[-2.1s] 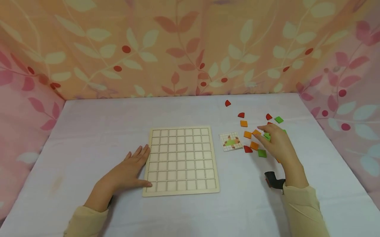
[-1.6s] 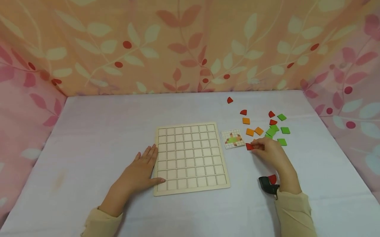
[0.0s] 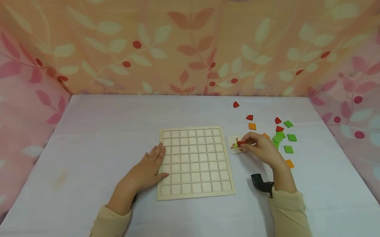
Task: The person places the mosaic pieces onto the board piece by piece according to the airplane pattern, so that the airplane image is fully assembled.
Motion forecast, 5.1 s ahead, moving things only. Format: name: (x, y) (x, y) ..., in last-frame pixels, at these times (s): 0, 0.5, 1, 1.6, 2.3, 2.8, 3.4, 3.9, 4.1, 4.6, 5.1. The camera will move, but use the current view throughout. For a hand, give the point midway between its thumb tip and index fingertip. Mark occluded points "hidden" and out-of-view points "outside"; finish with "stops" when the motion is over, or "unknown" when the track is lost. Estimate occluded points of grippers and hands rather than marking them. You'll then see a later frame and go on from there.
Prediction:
red quarter-circle mosaic piece: (240, 144) (210, 138) (196, 139) stops
right hand: (241, 146) (211, 137) (196, 136) (195, 138) (195, 138) (200, 137) (231, 136) (255, 141) (261, 143) (265, 147) (264, 150)

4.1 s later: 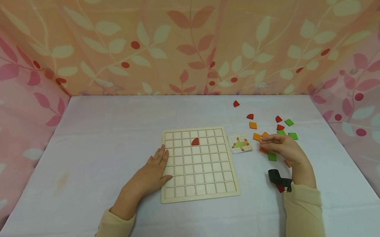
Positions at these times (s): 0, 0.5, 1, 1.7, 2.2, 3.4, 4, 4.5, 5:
orange square mosaic piece: (263, 149) (263, 149) (263, 149) (264, 145) (253, 143) (218, 143) (200, 145) (197, 148) (196, 149)
right hand: (262, 142) (267, 146) (265, 150) (267, 144) (256, 142) (221, 141) (202, 142) (199, 143) (198, 144)

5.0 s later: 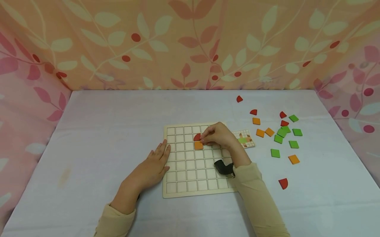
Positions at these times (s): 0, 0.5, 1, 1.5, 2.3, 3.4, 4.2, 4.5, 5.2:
right hand: (200, 141) (201, 141) (201, 142) (216, 140) (258, 134) (284, 129) (287, 119) (285, 121) (281, 120)

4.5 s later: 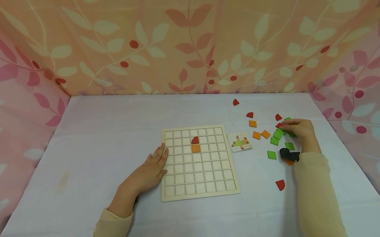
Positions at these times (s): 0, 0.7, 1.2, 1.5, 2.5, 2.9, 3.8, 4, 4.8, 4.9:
red quarter-circle mosaic piece: (279, 126) (276, 125) (256, 128) (236, 134) (189, 152) (184, 155) (180, 157) stops
right hand: (280, 123) (276, 122) (257, 127) (236, 134) (191, 153) (184, 155) (180, 156) stops

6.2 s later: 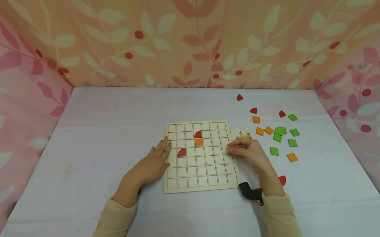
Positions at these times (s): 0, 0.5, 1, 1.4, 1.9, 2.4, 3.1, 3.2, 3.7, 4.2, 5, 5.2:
green square mosaic piece: (274, 151) (274, 151) (274, 151) (274, 151) (273, 152) (272, 151) (267, 149) (265, 150) (251, 151) (239, 151) (220, 151) (213, 153)
right hand: (228, 149) (261, 148) (277, 149) (278, 149) (277, 152) (277, 152) (271, 149) (269, 149) (256, 149) (243, 150) (223, 151) (217, 151)

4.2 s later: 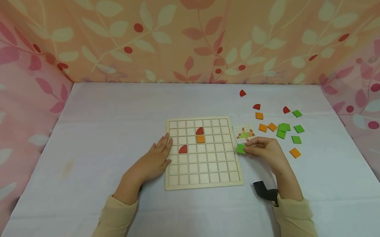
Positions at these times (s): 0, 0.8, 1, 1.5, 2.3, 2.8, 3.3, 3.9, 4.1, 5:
green square mosaic piece: (241, 149) (222, 149) (215, 150) (202, 149) (193, 149) stops
right hand: (245, 147) (225, 148) (219, 149) (204, 148) (195, 148) (195, 147) (195, 148) (198, 148) (205, 146) (244, 139)

